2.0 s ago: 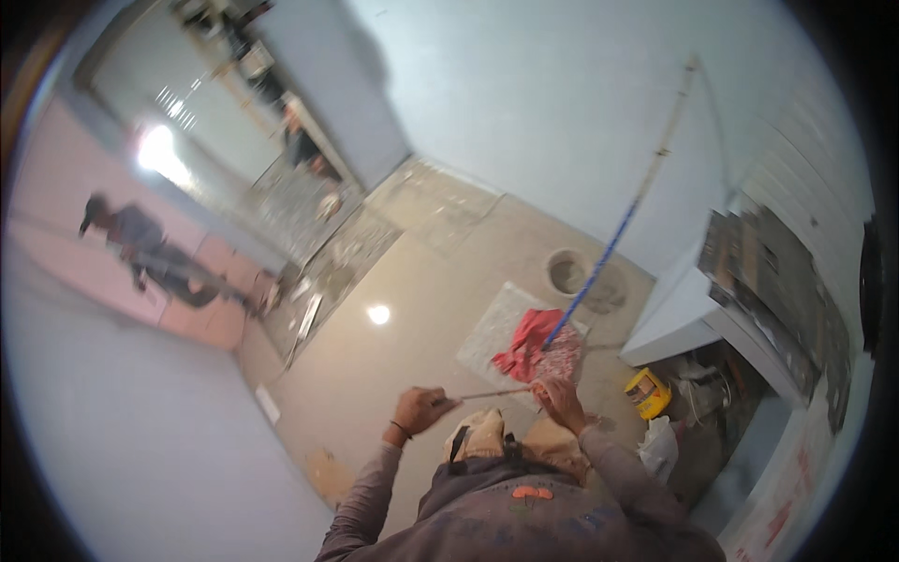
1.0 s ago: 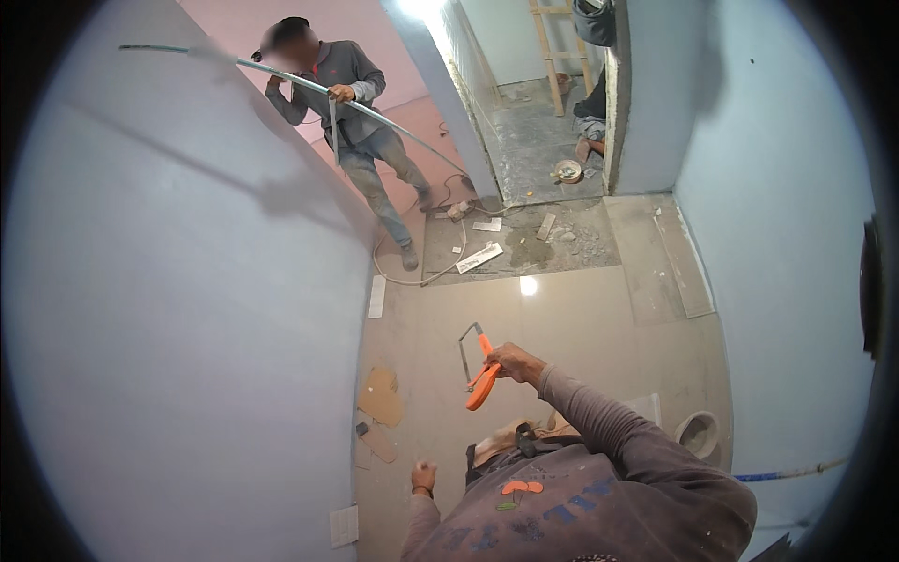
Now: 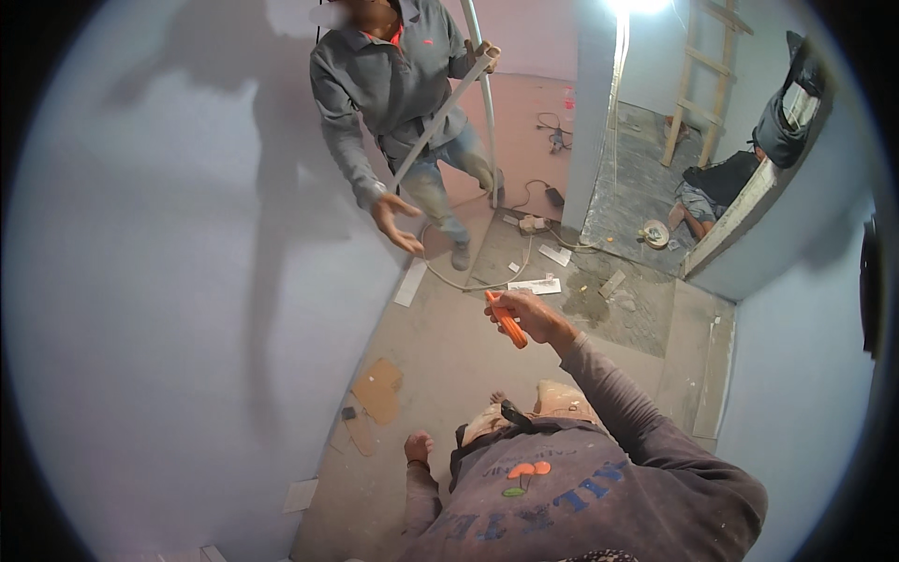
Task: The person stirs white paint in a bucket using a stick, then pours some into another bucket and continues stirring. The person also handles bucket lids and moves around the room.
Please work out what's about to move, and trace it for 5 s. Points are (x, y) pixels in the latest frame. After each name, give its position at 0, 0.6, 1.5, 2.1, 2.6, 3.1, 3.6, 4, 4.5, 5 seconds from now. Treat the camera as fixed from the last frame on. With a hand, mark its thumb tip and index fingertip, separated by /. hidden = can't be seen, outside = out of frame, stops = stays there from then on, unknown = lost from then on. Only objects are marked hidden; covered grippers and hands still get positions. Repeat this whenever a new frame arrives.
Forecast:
orange-handled hacksaw: (503, 315) (480, 232) (472, 53) stops
left hand: (424, 437)/(427, 435) (504, 476)/(501, 478) (540, 470)/(540, 472) (480, 475)/(479, 476) (448, 423)/(450, 423) (532, 395)/(527, 393) (582, 322)/(577, 324) (586, 304)/(581, 307) (588, 354)/(583, 358) (574, 364)/(571, 367)
right hand: (498, 303)/(485, 304) (462, 226)/(445, 224) (586, 316)/(585, 316) (535, 374)/(529, 358) (640, 440)/(641, 441) (700, 307)/(703, 304) (775, 85)/(780, 81) (781, 60)/(785, 51) (788, 59)/(791, 59) (784, 64)/(786, 63)

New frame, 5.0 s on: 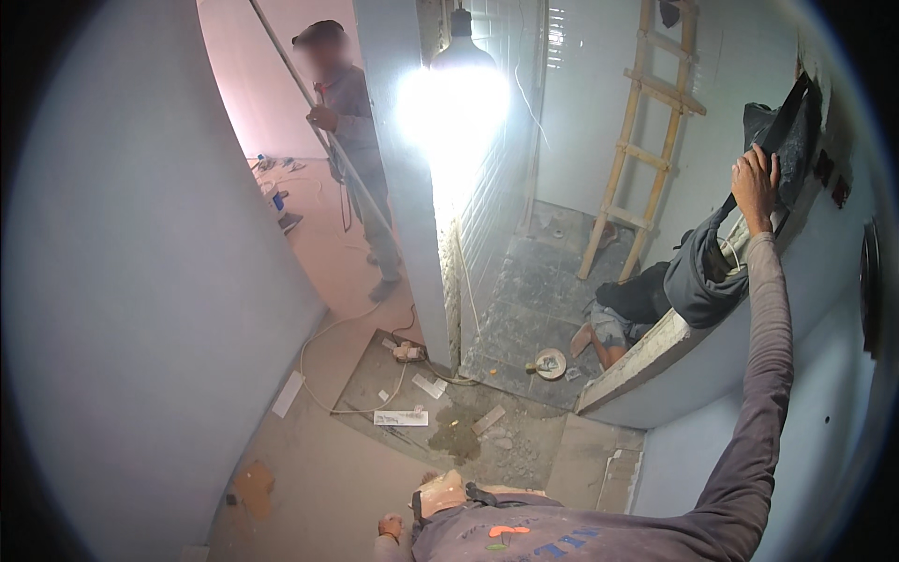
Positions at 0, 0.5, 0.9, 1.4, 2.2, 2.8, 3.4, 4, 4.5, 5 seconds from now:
left hand: (400, 519)/(400, 519) (408, 530)/(407, 531) (405, 543)/(405, 545) (367, 541)/(371, 543) (340, 538)/(346, 537) outside outside outside outside outside
right hand: (738, 167)/(742, 163) (606, 290)/(609, 280) (469, 461)/(469, 458) (338, 380)/(342, 380) (282, 395)/(282, 401) (230, 549)/(234, 550) outside outside unknown

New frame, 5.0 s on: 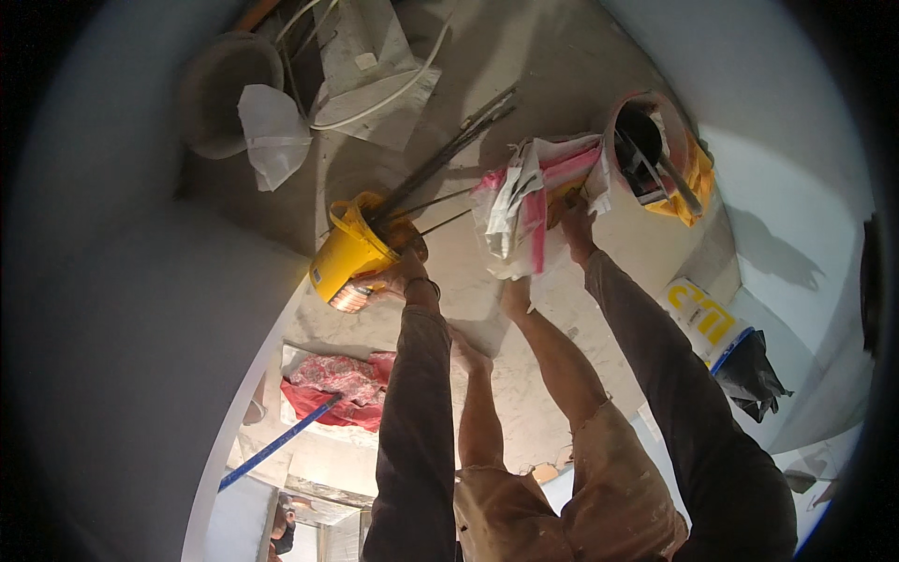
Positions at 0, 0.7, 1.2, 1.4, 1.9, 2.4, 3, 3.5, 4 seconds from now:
small yellow bucket: (360, 253) (363, 259) (368, 253) (368, 254) (368, 256) (374, 249) (372, 205) (325, 239) (320, 232)
white sack with pink trim: (534, 200) (524, 170) (522, 140) (539, 96) (534, 56) stops
bundle of metal rods: (438, 159) (438, 159) (438, 159) (438, 159) (421, 168) (439, 173) (521, 127) (318, 124) (296, 128)
left hand: (405, 251)/(350, 276) (411, 283)/(392, 277) (421, 275)/(402, 271) (421, 271)/(406, 267) (429, 274)/(409, 270) (407, 263)/(360, 283) (378, 255)/(371, 240) (365, 263)/(362, 248) (354, 255)/(355, 243)
right hand: (543, 202)/(561, 186) (460, 214)/(500, 164) (535, 159)/(525, 131) (563, 80)/(546, 45) (465, 167)/(423, 137) (438, 179)/(436, 174) (416, 183)/(423, 178) (318, 176)/(311, 179) (310, 184)/(299, 187)

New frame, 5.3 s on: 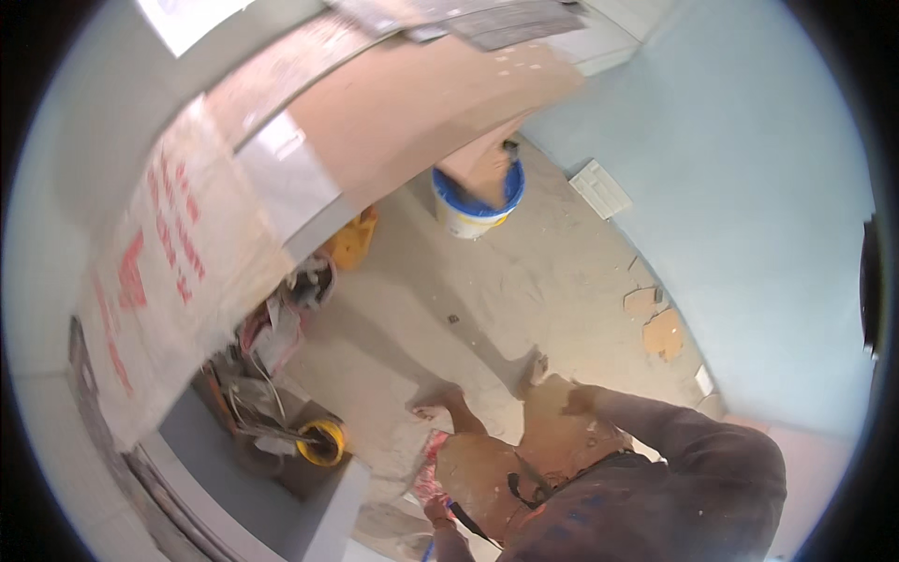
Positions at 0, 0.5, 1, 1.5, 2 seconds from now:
left hand: (441, 489)/(440, 489) (465, 345)/(463, 346) (479, 173)/(472, 157) (496, 214)/(494, 200) (643, 309)/(638, 300)
right hand: (551, 410)/(562, 401) (620, 408)/(611, 414) (610, 463)/(603, 464) (598, 464)/(590, 464) (552, 487)/(549, 484)

